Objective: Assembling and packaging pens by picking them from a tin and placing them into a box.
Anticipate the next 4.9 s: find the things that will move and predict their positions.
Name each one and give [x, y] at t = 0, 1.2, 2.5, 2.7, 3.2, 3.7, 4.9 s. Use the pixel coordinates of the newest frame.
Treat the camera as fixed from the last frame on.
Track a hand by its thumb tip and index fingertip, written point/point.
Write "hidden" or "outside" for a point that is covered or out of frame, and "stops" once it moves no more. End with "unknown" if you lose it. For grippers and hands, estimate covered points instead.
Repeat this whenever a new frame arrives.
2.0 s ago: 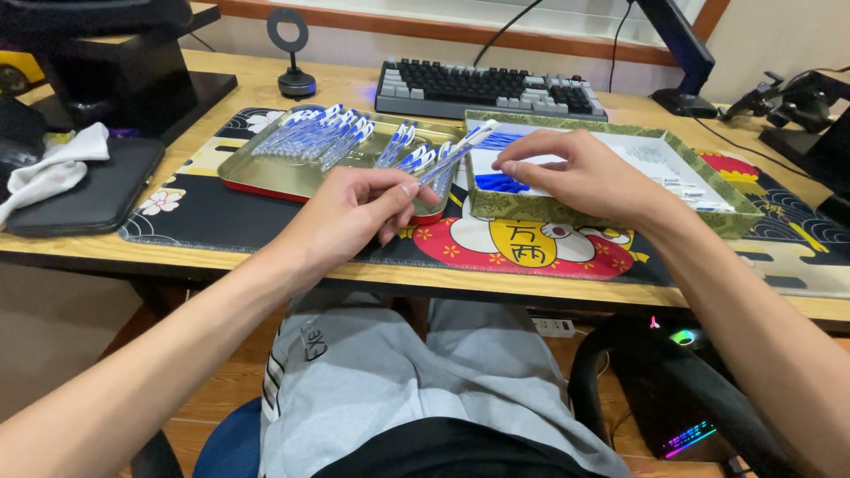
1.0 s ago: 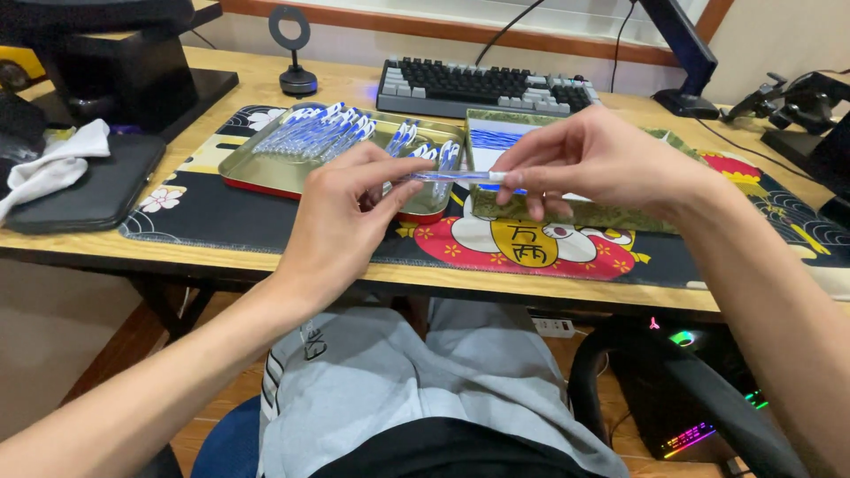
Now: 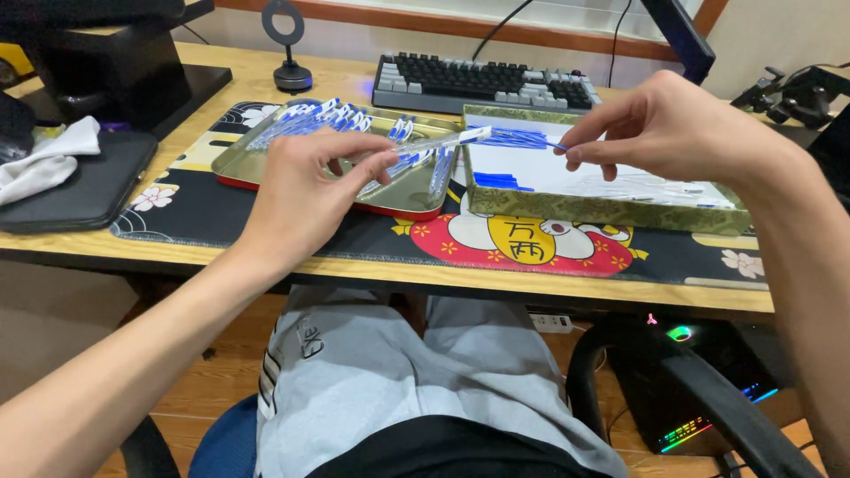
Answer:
clear pen barrel with white clip: [436, 143] [443, 157] [412, 119] [406, 109] [417, 113] [420, 124] [425, 125]
thin blue ink refill: [518, 139] [437, 177] [494, 134] hidden hidden hidden hidden
left hand: [395, 158]/[403, 156] [404, 183]/[418, 174] [379, 160]/[395, 151] [383, 156]/[395, 149] [390, 163]/[401, 153] [391, 165]/[404, 165] [390, 162]/[407, 163]
right hand: [574, 157]/[563, 161] [475, 188]/[467, 179] [502, 134]/[508, 133] [435, 141]/[429, 139] [406, 177]/[393, 158] [568, 132]/[569, 128] [599, 92]/[592, 87]

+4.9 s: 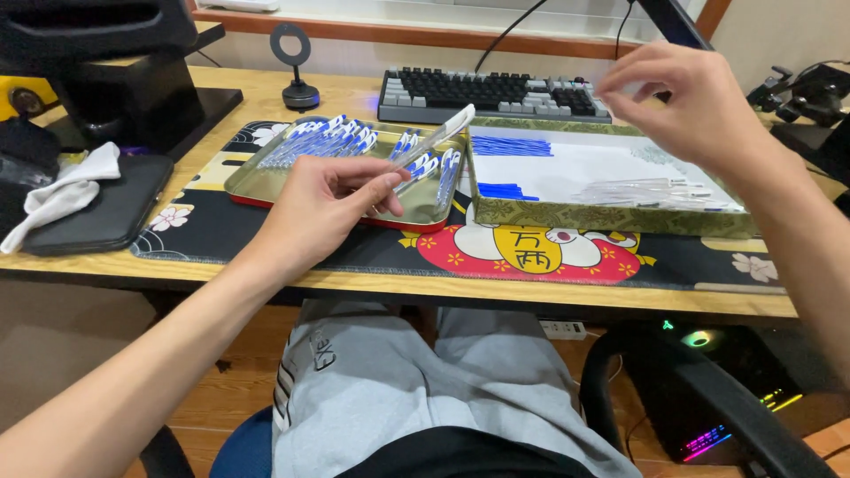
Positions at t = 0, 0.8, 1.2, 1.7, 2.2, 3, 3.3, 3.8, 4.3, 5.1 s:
clear pen barrel with white clip: [430, 141] [449, 170] [586, 75] [649, 158] [652, 190] hidden hidden hidden hidden hidden
clear pen barrel with white clip: hidden hidden hidden hidden hidden hidden hidden hidden [667, 191] [679, 125]
left hand: [398, 178]/[413, 178] [413, 190]/[430, 176] [411, 185]/[424, 164] [407, 187]/[422, 171] [405, 189]/[424, 181] [405, 187]/[426, 190] stops
right hand: [601, 101]/[594, 96] [476, 182]/[458, 160] [611, 49]/[587, 52] [648, 166]/[638, 160] [631, 190]/[638, 180] [585, 202]/[574, 205] [634, 163]/[623, 163] [670, 197]/[660, 196] [642, 190]/[635, 188] [730, 109]/[714, 110]

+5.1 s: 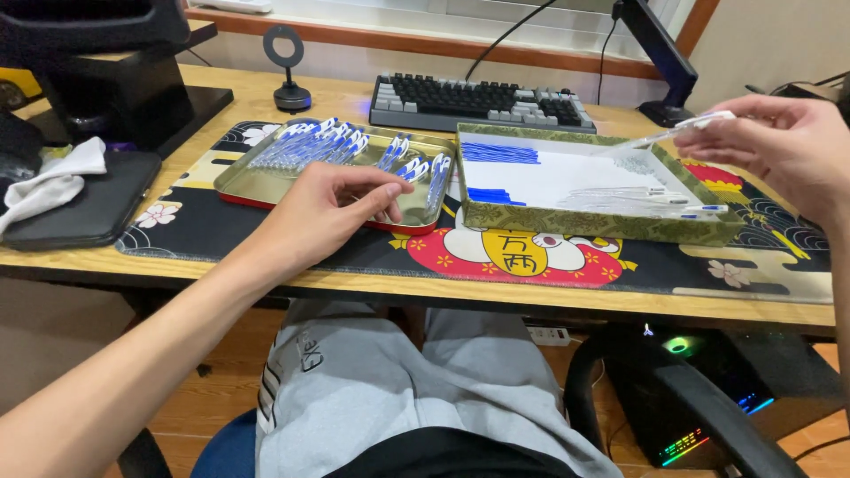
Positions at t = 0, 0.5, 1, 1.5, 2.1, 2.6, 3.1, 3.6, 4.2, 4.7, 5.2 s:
clear pen barrel with white clip: [661, 135] [664, 193] [657, 198] hidden hidden hidden hidden hidden hidden hidden hidden
clear pen barrel with white clip: hidden hidden hidden hidden hidden [393, 185] [408, 199] [426, 153] [429, 154] [420, 147] [437, 152]
small blue pen clip insert: hidden hidden hidden hidden hidden hidden hidden [451, 124] [456, 125] [466, 130] [476, 135]
left hand: [397, 189]/[414, 194] [398, 191]/[412, 203] [395, 199]/[417, 203] [387, 193]/[414, 184] [388, 193]/[411, 185] [388, 194]/[406, 178] [400, 218]/[397, 216] [397, 198]/[403, 193] [393, 198]/[409, 184] [383, 175]/[395, 175] [391, 185]/[401, 177]
right hand: [709, 122]/[694, 123] [717, 197]/[699, 195] [668, 155]/[653, 165] [453, 178]/[433, 175] [399, 208]/[411, 201] [414, 189]/[399, 182] [420, 199]/[404, 193] [427, 197]/[447, 217] [418, 195]/[445, 217] [468, 115]/[463, 136] [484, 128]/[479, 131]

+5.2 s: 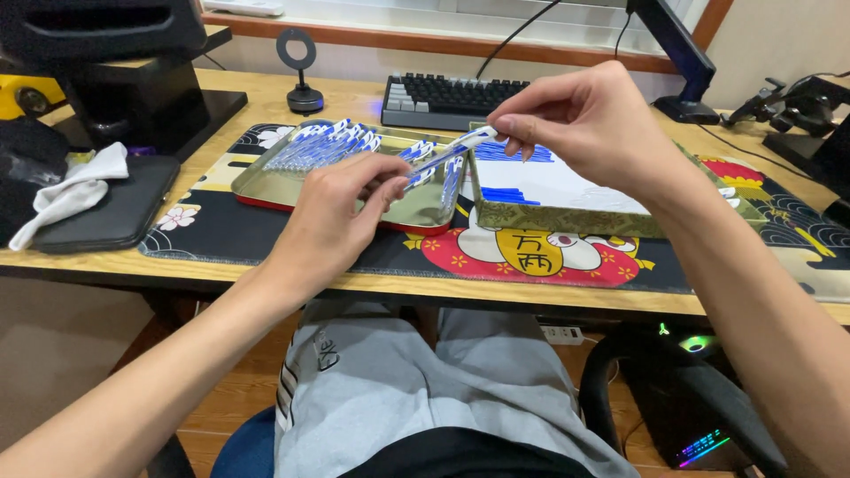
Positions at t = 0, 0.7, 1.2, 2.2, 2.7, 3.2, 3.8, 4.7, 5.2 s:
clear pen barrel with white clip: [449, 151] [426, 132] [432, 139] [435, 180] [439, 179] [441, 184] [440, 181] [432, 141] [429, 136]
small blue pen clip insert: [487, 134] [523, 152] [503, 188] hidden hidden hidden hidden hidden hidden
thin blue ink refill: [445, 154] [422, 136] [428, 143] [432, 179] [436, 178] [438, 182] [453, 186] [567, 121] [544, 132]
left hand: [404, 185]/[413, 176] [385, 166]/[400, 176] [388, 171]/[408, 177] [392, 176]/[407, 163] [389, 171]/[407, 161] [393, 174]/[408, 165] [401, 186]/[414, 167] [394, 172]/[400, 157] [406, 183]/[395, 167]
right hand: [495, 127]/[491, 130] [547, 143]/[538, 140] [514, 184]/[503, 174] [484, 209]/[464, 194] [492, 207]/[475, 198] [490, 207]/[479, 211] [504, 202]/[500, 208] [631, 112]/[623, 117] [599, 130]/[593, 134]

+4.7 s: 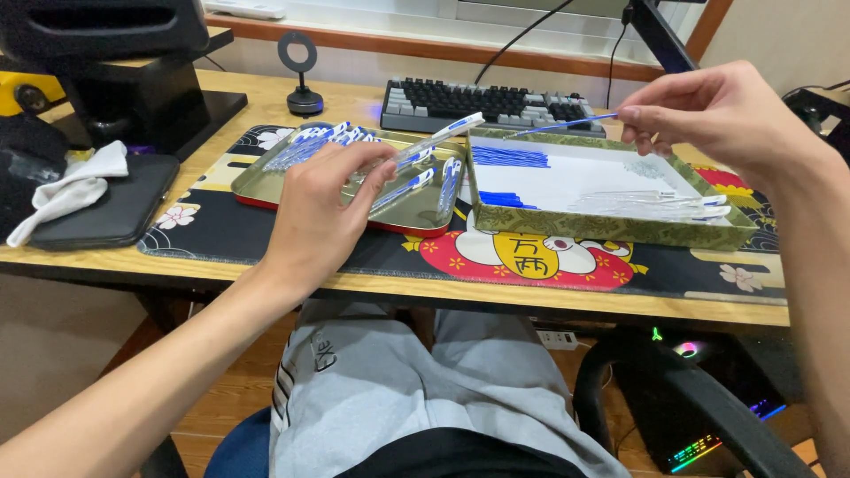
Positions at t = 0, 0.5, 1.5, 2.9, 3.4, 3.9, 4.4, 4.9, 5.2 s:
clear pen barrel with white clip: [432, 142] [429, 137] [427, 156] [414, 131] [409, 123] [361, 84] [371, 90] stops
thin blue ink refill: [563, 125] [541, 135] [488, 150] [495, 162] hidden hidden hidden hidden hidden
left hand: [394, 172]/[399, 157] [405, 182]/[394, 166] [394, 189]/[395, 174] [396, 178]/[393, 165] [395, 173]/[391, 160] [356, 143]/[365, 132] [354, 145]/[363, 131] [362, 147]/[371, 137] [365, 148]/[371, 140]
right hand: [626, 117]/[617, 122] [594, 134]/[588, 139] [533, 145]/[524, 143] [507, 172]/[502, 169] [498, 169]/[491, 166] [413, 179]/[406, 178] [377, 218]/[367, 214] [429, 172]/[421, 169] [507, 139]/[501, 133]

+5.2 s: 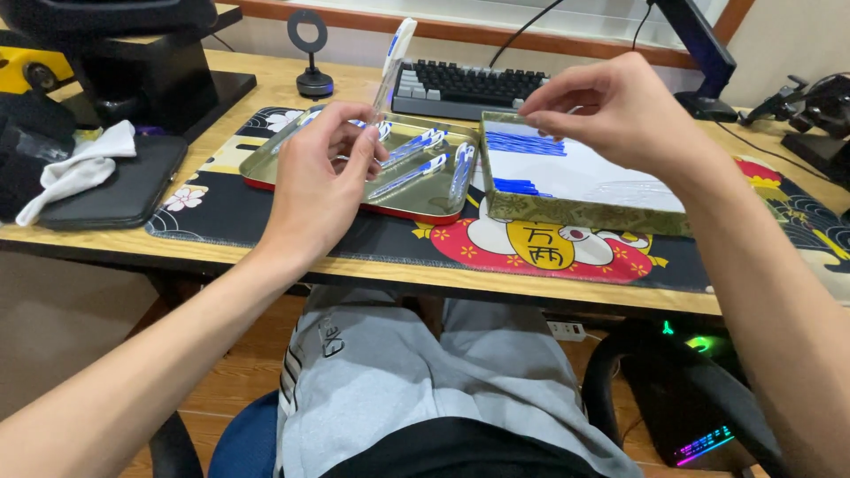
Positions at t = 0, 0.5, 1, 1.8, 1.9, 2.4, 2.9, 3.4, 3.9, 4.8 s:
clear pen barrel with white clip: [389, 74] [391, 77] [394, 79] [412, 88] [429, 118] [450, 161] [597, 127] [679, 195] hidden hidden
left hand: [379, 131]/[385, 123] [380, 131]/[389, 128] [382, 135]/[391, 128] [389, 139]/[397, 136] [396, 151]/[405, 141] [417, 176]/[433, 170] [410, 181]/[422, 182] [413, 186]/[421, 190] [415, 191]/[425, 182] [415, 192]/[422, 182]
right hand: [528, 124]/[521, 117] [594, 107]/[588, 97] [671, 155]/[667, 155] [664, 131]/[673, 141] [645, 119]/[643, 117] [461, 181]/[443, 157] [631, 137]/[625, 129] [712, 194]/[700, 189] [687, 165]/[687, 172] [649, 162]/[643, 168]

